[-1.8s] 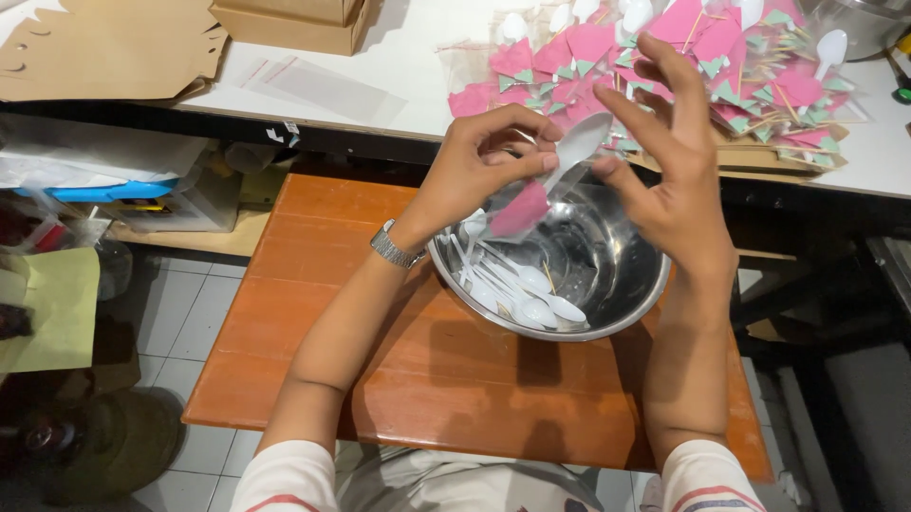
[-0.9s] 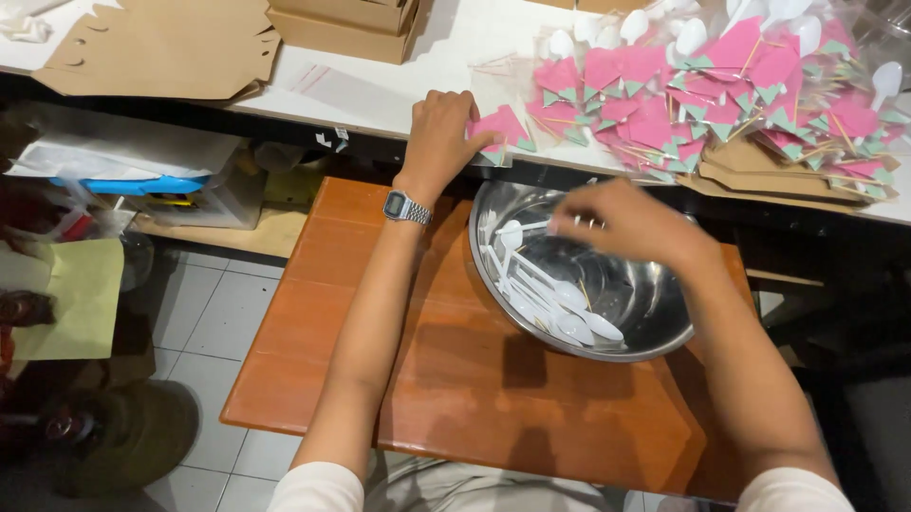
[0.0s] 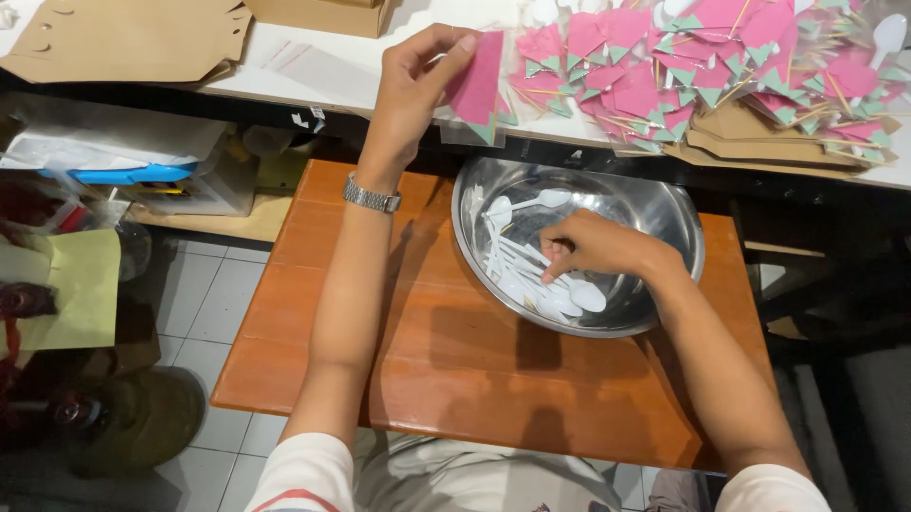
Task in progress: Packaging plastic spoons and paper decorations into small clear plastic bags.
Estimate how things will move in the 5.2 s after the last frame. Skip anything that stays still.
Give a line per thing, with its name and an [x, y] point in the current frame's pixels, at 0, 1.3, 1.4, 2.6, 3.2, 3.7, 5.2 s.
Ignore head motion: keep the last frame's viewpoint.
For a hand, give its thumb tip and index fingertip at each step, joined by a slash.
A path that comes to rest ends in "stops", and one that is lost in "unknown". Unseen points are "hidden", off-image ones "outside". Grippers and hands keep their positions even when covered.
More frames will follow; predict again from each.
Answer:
clear bag with pink decoration: [474, 82] [629, 183] [622, 184] [577, 205] [577, 156] [633, 55] [633, 55]
white plastic spoon: [558, 280] [909, 119] [843, 119] [627, 157] [562, 122] [628, 22] [628, 22]
clear bag with pink decoration: [489, 81] [489, 81] [489, 81] [489, 81] [489, 81] [459, 91] [510, 167]
left hand: [469, 45]/[476, 61] [617, 190]/[611, 163] [614, 191]/[613, 163] [616, 187]/[614, 185] [546, 89]/[553, 100] [452, 93]/[454, 85] [557, 104]/[572, 92]
right hand: [545, 281]/[571, 263] [774, 108]/[772, 120] [725, 108]/[720, 122] [658, 130]/[712, 117] [563, 156]/[560, 120] [558, 212]/[559, 220] [738, 148]/[759, 102]

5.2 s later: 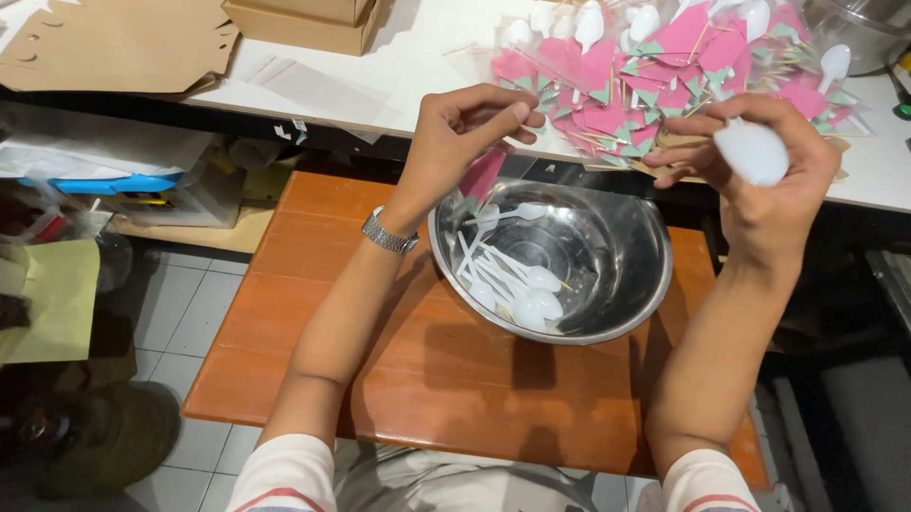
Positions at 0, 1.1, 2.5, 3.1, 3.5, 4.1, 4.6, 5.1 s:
clear bag with pink decoration: [481, 171] [544, 191] [525, 103] [518, 96] hidden hidden hidden hidden
white plastic spoon: [743, 145] [733, 115] [559, 86] [564, 87] hidden hidden hidden hidden
left hand: [525, 113]/[540, 102] [581, 189]/[563, 169] [515, 141]/[514, 107] [525, 139]/[493, 73] [536, 151]/[497, 103] [540, 160]/[513, 107] [533, 166]/[529, 118] [495, 104]/[467, 71]
right hand: [694, 156]/[712, 114] [716, 91]/[887, 67] [633, 94]/[676, 73] [528, 148]/[512, 108] [559, 123]/[551, 117] [579, 96]/[561, 79] [616, 83]/[608, 49] [658, 132]/[654, 109]

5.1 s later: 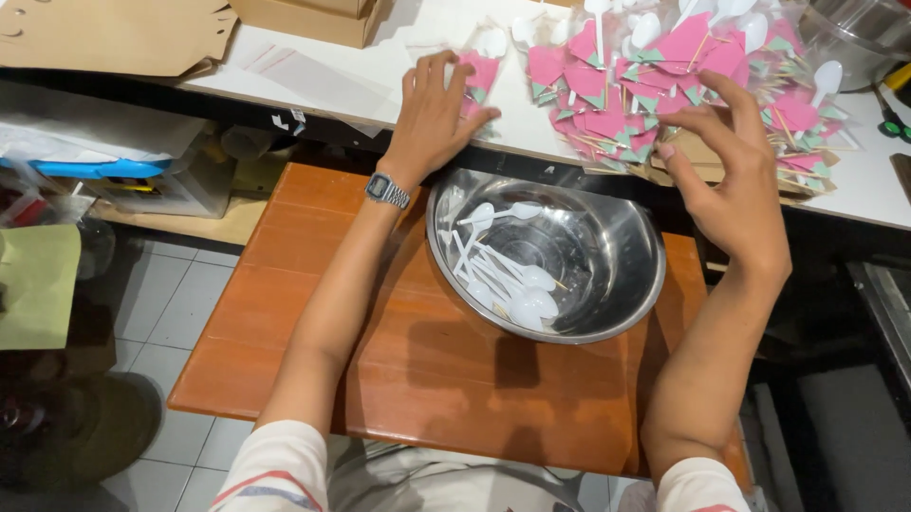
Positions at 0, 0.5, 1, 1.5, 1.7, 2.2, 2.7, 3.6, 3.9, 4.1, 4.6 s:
clear bag with pink decoration: [475, 82] [459, 98] [434, 95] [453, 92] [472, 180] [517, 198] [512, 205] [533, 216] [568, 151] [643, 118] [590, 135]
white plastic spoon: hidden hidden hidden [529, 273] [591, 205] [718, 141] [682, 157] [547, 183] [561, 125] [626, 90] [589, 110]
clear bag with pink decoration: hidden hidden hidden hidden hidden [430, 97] [430, 97] [430, 97] [430, 97] [430, 97] [376, 68]
left hand: [498, 110]/[470, 76] [465, 79]/[412, 71] [401, 74]/[400, 56] [462, 73]/[441, 37] [496, 76]/[511, 78] [568, 165]/[567, 157] [570, 175]/[567, 166] [565, 145]/[565, 137] [486, 85]/[477, 90] [433, 103]/[396, 115] [396, 85]/[391, 58]
right hand: [663, 145]/[659, 121] [684, 150]/[676, 130] [534, 298]/[526, 264] [553, 274]/[546, 284] [616, 207]/[595, 188] [768, 136]/[758, 141] [726, 143]/[714, 152] [550, 179]/[636, 64] [575, 147]/[578, 101] [651, 94]/[704, 74] [571, 210]/[575, 151]

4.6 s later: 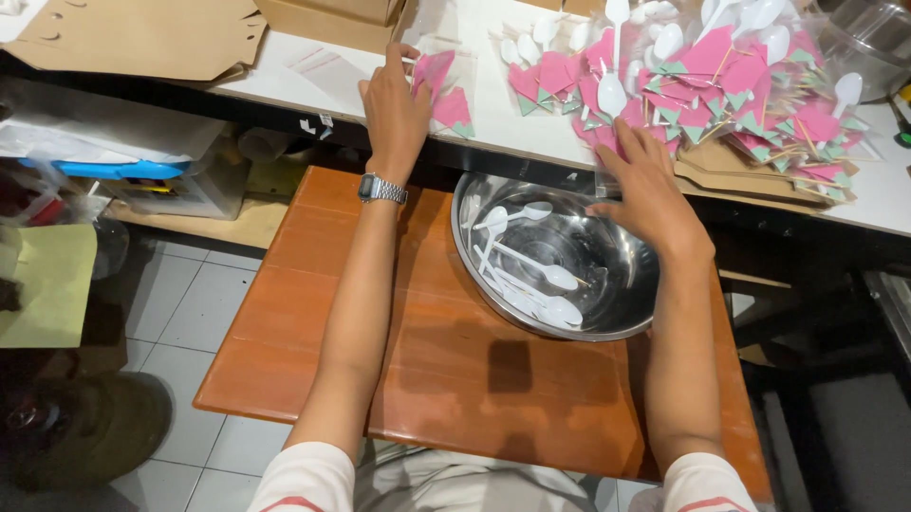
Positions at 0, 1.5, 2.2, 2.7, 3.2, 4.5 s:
clear bag with pink decoration: [431, 68] [495, 150] [549, 200] [581, 191] [617, 183] [615, 119]
white plastic spoon: [537, 265] [537, 265] [549, 264] [703, 162] [745, 141] [592, 88]
left hand: [420, 85]/[417, 58] [492, 121]/[499, 105] [572, 165]/[579, 167] [584, 172]/[582, 167] [597, 185]/[594, 176] [491, 80]/[471, 69]
right hand: [591, 212]/[596, 153] [610, 92]/[617, 74] [570, 276]/[564, 266] [727, 242]/[725, 167] [826, 110]/[778, 178] [585, 152]/[609, 103]

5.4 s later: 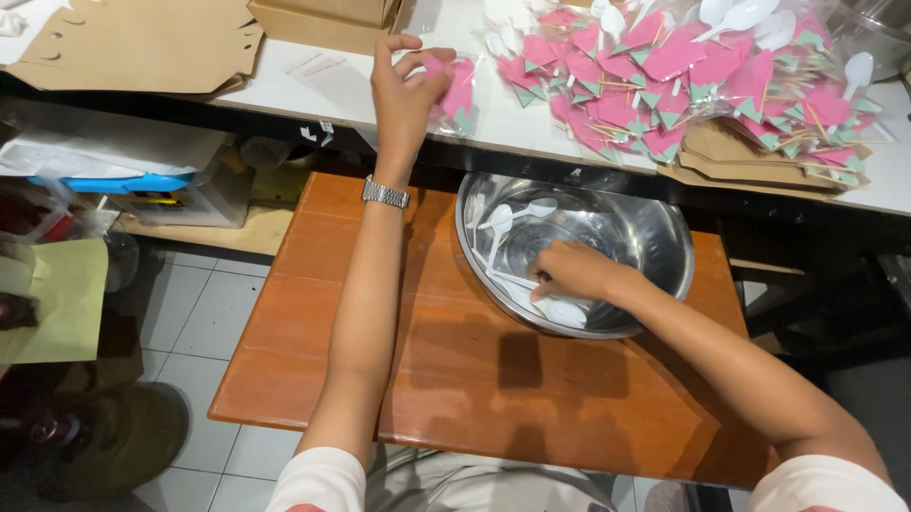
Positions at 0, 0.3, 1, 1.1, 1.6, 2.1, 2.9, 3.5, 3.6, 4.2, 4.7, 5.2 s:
clear bag with pink decoration: [453, 88] [477, 112] [568, 189] [575, 195] [553, 216] [544, 221] [506, 168] [500, 190] [502, 182] [457, 74] hidden hidden
white plastic spoon: [538, 292] [574, 236] [780, 103] [792, 103] [697, 101] [687, 141] [514, 113] [506, 149] [490, 148] hidden hidden hidden
clear bag with pink decoration: hidden hidden [444, 98] [444, 98] [444, 98] [444, 98] [444, 98] [444, 98] [444, 98] [444, 98] [444, 98] [456, 61]
white plastic spoon: hidden hidden [541, 270] [541, 270] [541, 270] [541, 270] [541, 270] [592, 182] [638, 148] [734, 164] [712, 136] [733, 132]
left hand: [450, 75]/[420, 50] [462, 47]/[473, 24] [610, 178]/[599, 179] [613, 187]/[603, 186] [599, 182]/[600, 171] [600, 176]/[594, 181] [530, 107]/[532, 101] [540, 118]/[539, 98] [513, 92]/[513, 95] [483, 8]/[463, 15] [430, 48]/[403, 25] [472, 18]/outside
right hand: [530, 302]/[559, 287] [554, 241]/[534, 182] [759, 121]/[738, 143] [754, 121]/[726, 132] [668, 118]/[654, 122] [674, 118]/[687, 80] [541, 228]/[552, 238] [623, 169]/[618, 162] [669, 129]/[667, 128] [769, 145]/[756, 147] [750, 125]/[732, 115] [772, 127]/[757, 106]

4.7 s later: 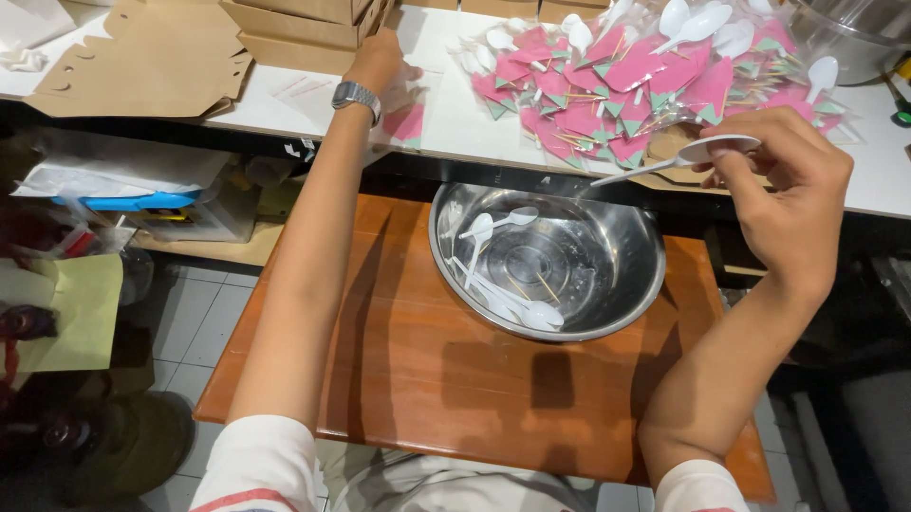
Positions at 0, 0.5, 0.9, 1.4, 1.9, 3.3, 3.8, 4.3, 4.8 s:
clear bag with pink decoration: [404, 117] [425, 91] [495, 229] [523, 238] [531, 228] hidden hidden hidden hidden
white plastic spoon: [675, 161] [694, 157] [734, 172] [744, 168] [674, 173] hidden hidden hidden hidden
empty clear plastic bag: hidden hidden [330, 121] [330, 121] [330, 121] [330, 121] [387, 141] [418, 167] [492, 227]
white plastic spoon: hidden hidden hidden hidden hidden hidden [538, 301] [652, 191] [697, 169]
left hand: [421, 74]/[395, 54] [455, 46]/[437, 25] [545, 178]/[546, 175] [569, 195]/[578, 191] [573, 209]/[573, 198] unknown
right hand: [726, 145]/[706, 135] [749, 147]/[730, 126] [801, 137]/[817, 132] [821, 145]/[838, 139] [731, 137]/[751, 133] [518, 287]/[542, 284] [546, 303]/[550, 300] [629, 201]/[656, 192] [701, 156]/[741, 140]

